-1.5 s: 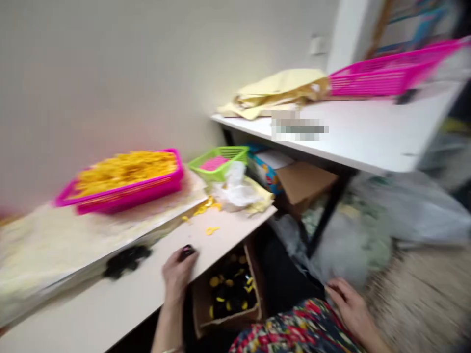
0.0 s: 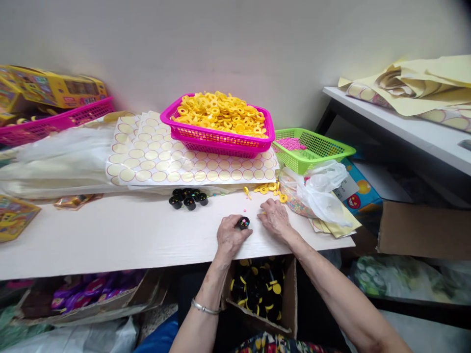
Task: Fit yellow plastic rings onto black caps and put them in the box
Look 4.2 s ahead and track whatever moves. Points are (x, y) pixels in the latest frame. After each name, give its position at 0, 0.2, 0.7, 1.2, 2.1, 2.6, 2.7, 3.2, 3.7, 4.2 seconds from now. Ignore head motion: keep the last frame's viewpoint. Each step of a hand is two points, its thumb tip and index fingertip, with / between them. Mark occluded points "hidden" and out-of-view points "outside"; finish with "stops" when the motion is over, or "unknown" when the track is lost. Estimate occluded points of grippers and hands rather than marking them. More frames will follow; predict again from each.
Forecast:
yellow plastic ring: (267, 216) (267, 216) (267, 216) (265, 214) (246, 219) stops
left hand: (249, 230)/(245, 219) (249, 231)/(244, 218) (227, 231)/(230, 216) (233, 233)/(235, 219) (242, 217)/(244, 217) (243, 214)/(244, 219) (243, 214)/(244, 219) (244, 214)/(244, 220) (246, 214)/(245, 223) (246, 221)/(246, 226)
right hand: (260, 216)/(259, 212) (253, 211)/(250, 212) (283, 222)/(280, 223) (263, 217)/(266, 213) (241, 223)/(241, 217) (244, 214)/(241, 220) (244, 214)/(241, 220) (246, 212)/(244, 219) (242, 220)/(244, 221) (244, 224)/(246, 224)

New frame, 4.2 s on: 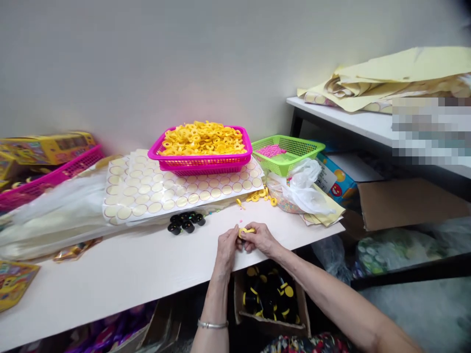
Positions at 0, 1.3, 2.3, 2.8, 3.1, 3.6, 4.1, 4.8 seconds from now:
black plastic cap: (242, 236) (279, 282) (282, 296) (282, 299) (269, 281) hidden hidden hidden
yellow plastic ring: (245, 231) (278, 276) (281, 292) (281, 294) (269, 279) hidden hidden hidden
black plastic cap: (200, 220) (200, 220) (200, 220) (200, 220) (200, 220) (202, 218) (208, 220) (244, 235)
left hand: (242, 230)/(244, 235) (280, 281)/(287, 278) (292, 299)/(290, 295) (279, 303)/(283, 293) (210, 248)/(210, 240) (208, 216)/(204, 225) (214, 219)/(213, 224) (248, 237)/(247, 234)
right hand: (241, 233)/(243, 233) (279, 291)/(268, 266) (283, 309)/(273, 287) (279, 309)/(269, 290) (270, 291)/(270, 280) (252, 237)/(251, 239) (243, 220)/(240, 225) (246, 229)/(246, 234)

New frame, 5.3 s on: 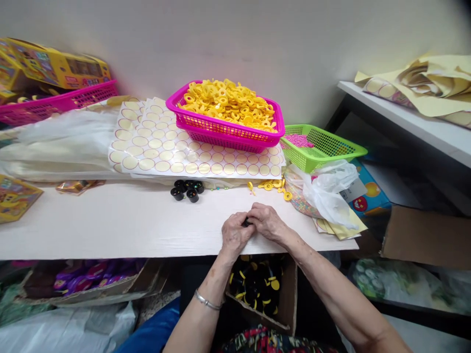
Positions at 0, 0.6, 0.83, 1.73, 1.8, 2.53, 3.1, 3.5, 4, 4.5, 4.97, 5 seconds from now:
black plastic cap: (247, 222) (250, 220) (252, 221) (252, 221) (252, 221) (253, 223) (254, 224) (256, 224) (256, 220) (262, 233) (272, 259) (273, 261)
yellow plastic ring: (250, 186) (253, 185) (266, 210) (254, 218) (253, 218) (254, 220) (256, 220) (259, 220) (260, 215) (264, 229) (274, 254) (275, 256)
left hand: (252, 225)/(253, 218) (251, 226)/(250, 215) (244, 224)/(241, 214) (246, 217)/(242, 215) (244, 215)/(241, 215) (253, 212)/(255, 214) (256, 211)/(254, 215) (257, 213)/(256, 217) (260, 211)/(254, 218) (266, 242)/(264, 227) (277, 264)/(279, 254) (277, 265)/(280, 255)
right hand: (251, 220)/(248, 224) (256, 188)/(256, 192) (269, 213)/(267, 218) (253, 226)/(253, 221) (252, 224)/(253, 220) (254, 214)/(250, 216) (255, 210)/(254, 216) (256, 219)/(251, 218) (252, 218)/(255, 219) (261, 230)/(261, 228) (289, 276)/(277, 243) (288, 277)/(277, 243)

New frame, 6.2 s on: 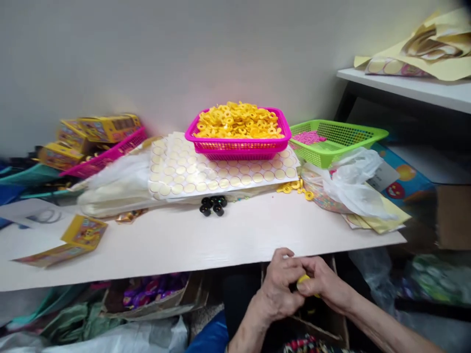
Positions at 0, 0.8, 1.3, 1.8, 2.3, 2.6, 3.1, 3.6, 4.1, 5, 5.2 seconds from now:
black plastic cap: (304, 284) (299, 274) hidden hidden hidden hidden hidden hidden hidden hidden hidden
yellow plastic ring: (304, 279) (299, 269) hidden hidden hidden hidden hidden hidden hidden hidden hidden
black plastic cap: (219, 210) (219, 210) (221, 209) (261, 222) stops
left hand: (306, 292)/(307, 293) (230, 219)/(222, 218) (229, 207)/(223, 207) (267, 227)/(264, 219) (261, 229)/(262, 215) (236, 211)/(237, 204) (239, 205)/(244, 201) (242, 201)/(242, 197) (245, 201)/(247, 199) stops
right hand: (301, 294)/(287, 276) (289, 273)/(292, 268) (290, 231)/(288, 232) (251, 197)/(249, 201) (248, 200)/(247, 201) (246, 202)/(244, 202) (247, 203)/(244, 202) (247, 203)/(242, 202) (260, 199)/(255, 198) (281, 190)/(277, 193) (317, 172)/(312, 175)

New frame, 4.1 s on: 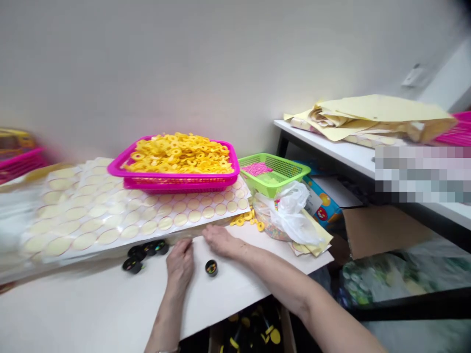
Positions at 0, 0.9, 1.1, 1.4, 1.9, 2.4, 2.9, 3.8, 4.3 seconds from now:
black plastic cap: (132, 266) (132, 266) (132, 266) (132, 266) (132, 266) (132, 266) (130, 271) (124, 275) (119, 275)
left hand: (192, 246)/(195, 242) (192, 249)/(197, 245) (192, 248)/(196, 244) (193, 247)/(196, 244) (193, 249)/(197, 249) (137, 284)/(139, 277) (139, 276)/(134, 264) (122, 287)/(121, 270) (120, 285)/(118, 266)
right hand: (211, 240)/(206, 239) (232, 228)/(229, 231) (264, 207)/(260, 210) (284, 204)/(280, 205) (224, 243)/(223, 245) (247, 222)/(242, 225) (267, 208)/(265, 208) (136, 284)/(135, 281) (146, 279)/(136, 278)

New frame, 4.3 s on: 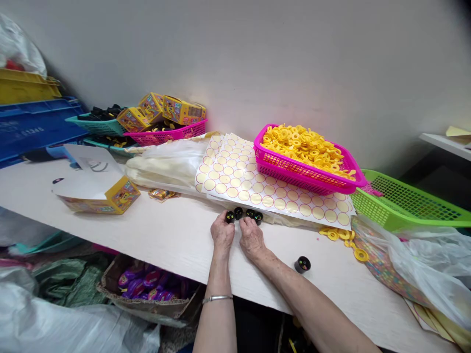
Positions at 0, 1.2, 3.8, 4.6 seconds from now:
black plastic cap: (230, 217) (253, 235) (273, 236) (273, 236)
right hand: (246, 231)/(238, 226) (252, 241)/(251, 228) unknown

